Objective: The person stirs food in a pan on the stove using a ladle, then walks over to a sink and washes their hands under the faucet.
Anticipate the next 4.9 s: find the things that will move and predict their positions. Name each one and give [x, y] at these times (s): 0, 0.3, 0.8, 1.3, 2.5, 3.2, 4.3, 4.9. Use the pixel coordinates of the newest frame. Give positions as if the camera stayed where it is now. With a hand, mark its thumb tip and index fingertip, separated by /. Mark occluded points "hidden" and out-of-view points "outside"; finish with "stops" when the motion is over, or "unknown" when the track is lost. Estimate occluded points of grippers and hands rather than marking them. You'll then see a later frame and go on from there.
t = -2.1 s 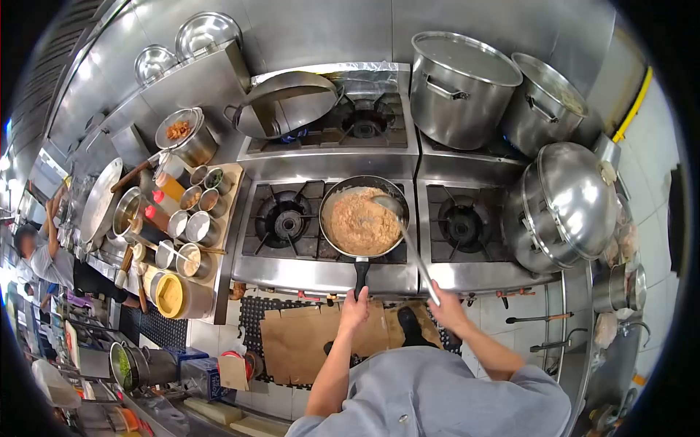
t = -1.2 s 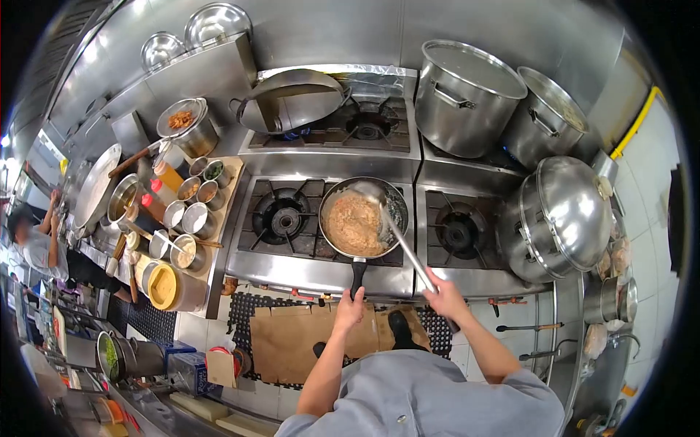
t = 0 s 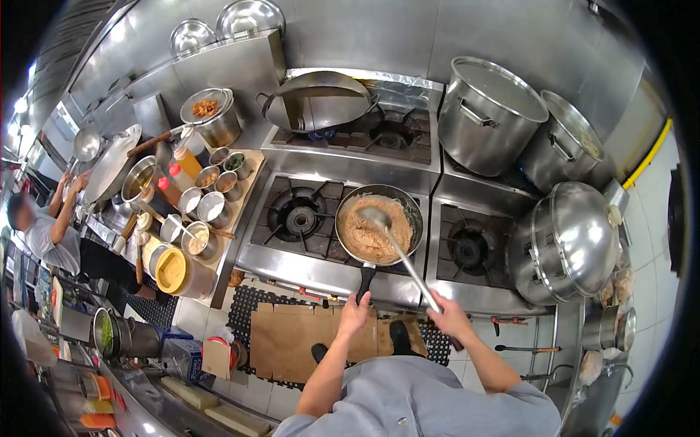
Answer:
long steel ladle: [407, 262] [400, 251] [415, 258] [419, 258] [414, 254] [414, 273] [416, 250] [402, 250]
right hand: [430, 312]/[433, 290] [430, 288]/[427, 266] [440, 306]/[440, 281] [443, 307]/[445, 284] [436, 301]/[436, 278] [422, 329]/[428, 309] [435, 299]/[438, 276] [434, 285]/[430, 263]

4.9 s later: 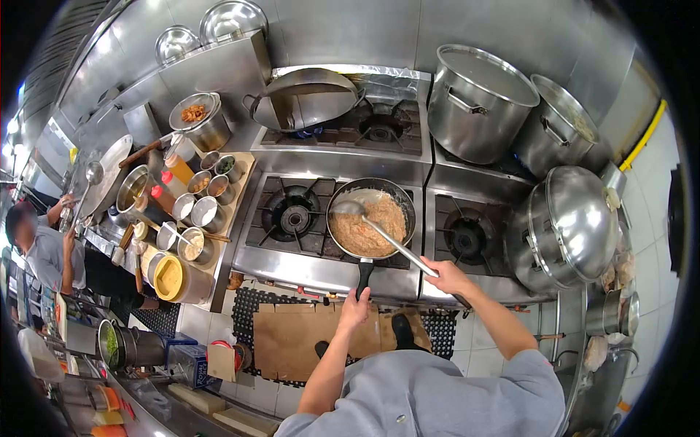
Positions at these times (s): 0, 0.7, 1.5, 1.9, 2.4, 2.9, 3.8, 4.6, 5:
long steel ladle: [396, 245] [409, 247] [405, 272] [412, 248] [409, 273] [394, 242] [423, 241] [424, 262] [414, 242]
right hand: [429, 279]/[425, 256] [429, 297]/[432, 274] [424, 323]/[424, 301] [425, 279]/[426, 256] [439, 312]/[437, 289] [428, 278]/[418, 257] [469, 277]/[458, 252] [466, 299]/[456, 277] [434, 291]/[435, 268]

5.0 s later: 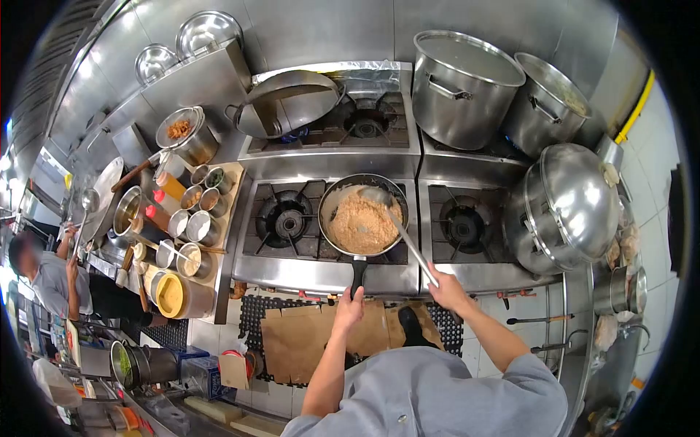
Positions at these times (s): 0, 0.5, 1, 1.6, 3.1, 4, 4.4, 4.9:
long steel ladle: [407, 237] [401, 252] [398, 253] [415, 236] [386, 241] [408, 233] [414, 243] [401, 258]
right hand: [431, 286]/[431, 262] [427, 303]/[427, 278] [431, 292]/[428, 268] [438, 288]/[440, 264] [429, 276]/[415, 255] [435, 285]/[434, 259] [429, 279]/[430, 256] [424, 309]/[427, 287]

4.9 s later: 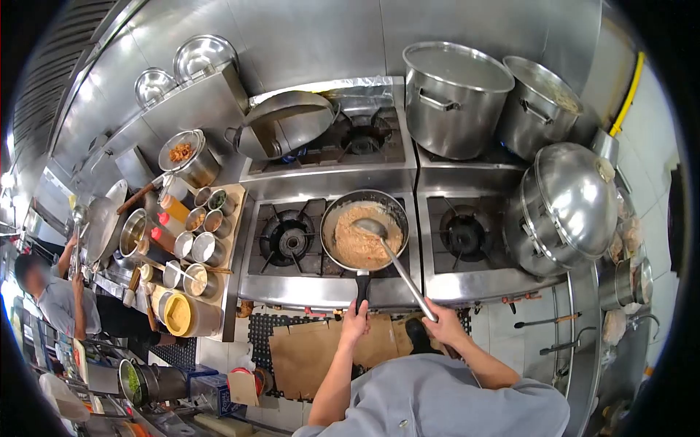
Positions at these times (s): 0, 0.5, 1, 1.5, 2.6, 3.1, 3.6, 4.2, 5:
long steel ladle: [401, 271] [407, 267] [400, 252] [383, 255] [408, 268] [412, 260] [407, 279] [386, 254] [391, 236]
right hand: [426, 320]/[428, 298] [417, 323]/[422, 299] [417, 291]/[418, 268] [421, 289]/[416, 266] [457, 310]/[447, 283] [430, 295]/[429, 275] [424, 333]/[428, 309] [424, 286]/[417, 263] [425, 274]/[419, 251]

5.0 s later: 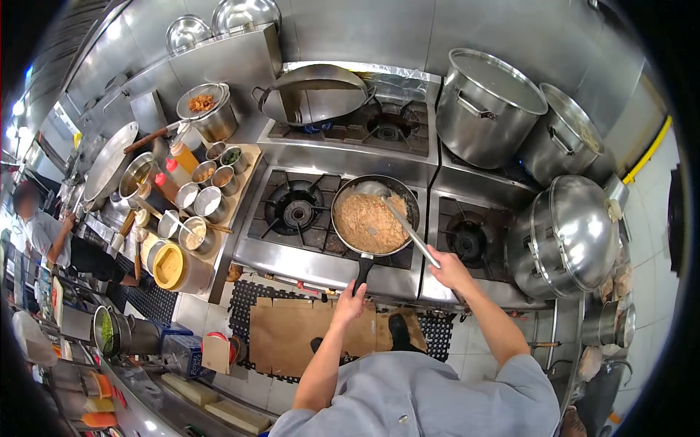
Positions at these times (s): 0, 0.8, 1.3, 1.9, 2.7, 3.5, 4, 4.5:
long steel ladle: [406, 224] [409, 230] [427, 260] [417, 235] [418, 238] [393, 243] stops
left hand: [365, 284]/[363, 283] [366, 284]/[362, 280] [364, 284]/[361, 281] [364, 285]/[362, 283] [366, 284]/[360, 279] [301, 357]/[306, 361] [271, 381]/[271, 386] [273, 430]/[282, 430]
right hand: [432, 268]/[430, 245] [439, 264]/[434, 242] [469, 296]/[461, 273] [447, 287]/[446, 264] [435, 278]/[437, 254] [418, 269]/[422, 246] [276, 342]/[282, 341] [302, 328]/[304, 325]

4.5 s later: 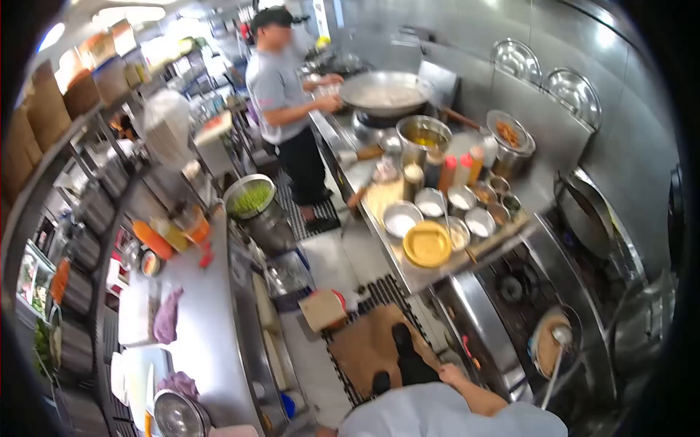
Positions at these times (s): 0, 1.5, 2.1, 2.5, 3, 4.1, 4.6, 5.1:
long steel ladle: [556, 369] [556, 369] [556, 369] [553, 375] [550, 376] [549, 365] [549, 373] [547, 401]
left hand: [322, 416]/[328, 422] [367, 317]/[363, 321] [376, 350]/[368, 352] [423, 362]/[419, 365] [428, 392]/[423, 392] [515, 392]/[510, 394] [513, 390]/[510, 391] [513, 390]/[511, 387]
right hand: [437, 371]/[438, 368] [392, 338]/[390, 341] [466, 359]/[462, 358] [538, 424]/[552, 415] [530, 426]/[549, 413] [537, 411]/[549, 401] [543, 418]/[553, 406] outside/[549, 436]

